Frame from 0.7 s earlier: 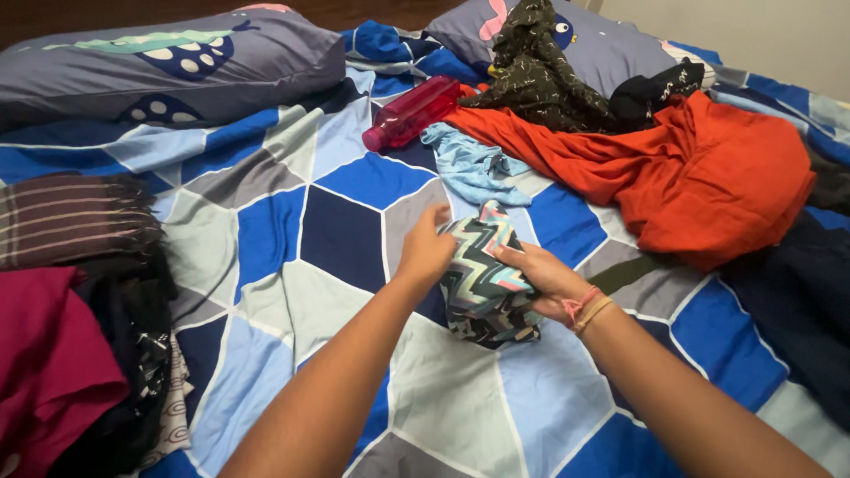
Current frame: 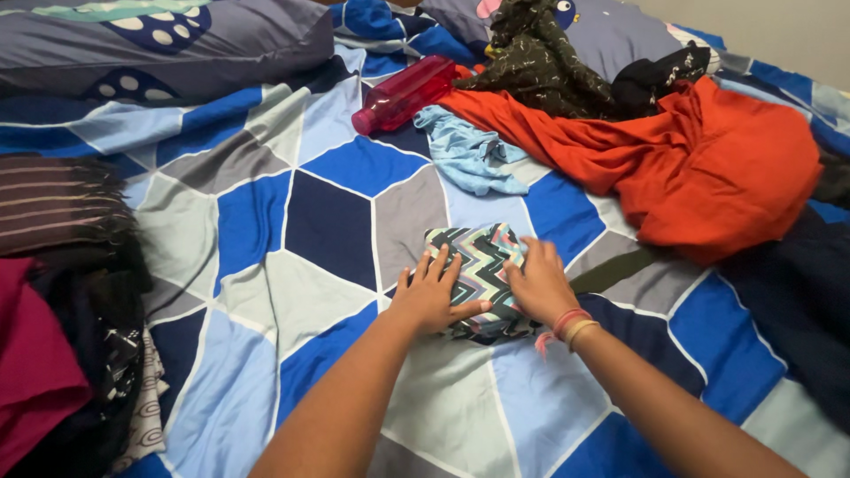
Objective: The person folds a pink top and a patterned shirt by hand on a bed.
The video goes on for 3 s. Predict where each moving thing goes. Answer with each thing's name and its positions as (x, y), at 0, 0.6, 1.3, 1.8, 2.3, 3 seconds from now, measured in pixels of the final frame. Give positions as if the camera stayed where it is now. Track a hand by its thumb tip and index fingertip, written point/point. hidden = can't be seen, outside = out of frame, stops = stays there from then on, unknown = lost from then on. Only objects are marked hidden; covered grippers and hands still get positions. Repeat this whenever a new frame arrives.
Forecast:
zigzag patterned shirt: (479, 279) (478, 277) (477, 276) (481, 277) (439, 248) (70, 209)
left hand: (487, 312)/(454, 256) (487, 346)/(454, 253) (479, 311)/(440, 250) (473, 282)/(428, 253) (420, 235)/(368, 221) (10, 189)/(46, 185)
right hand: (506, 267)/(517, 243) (493, 253)/(507, 227) (475, 283)/(488, 253) (475, 342)/(482, 285) (463, 252)/(461, 240) (63, 182)/(86, 191)

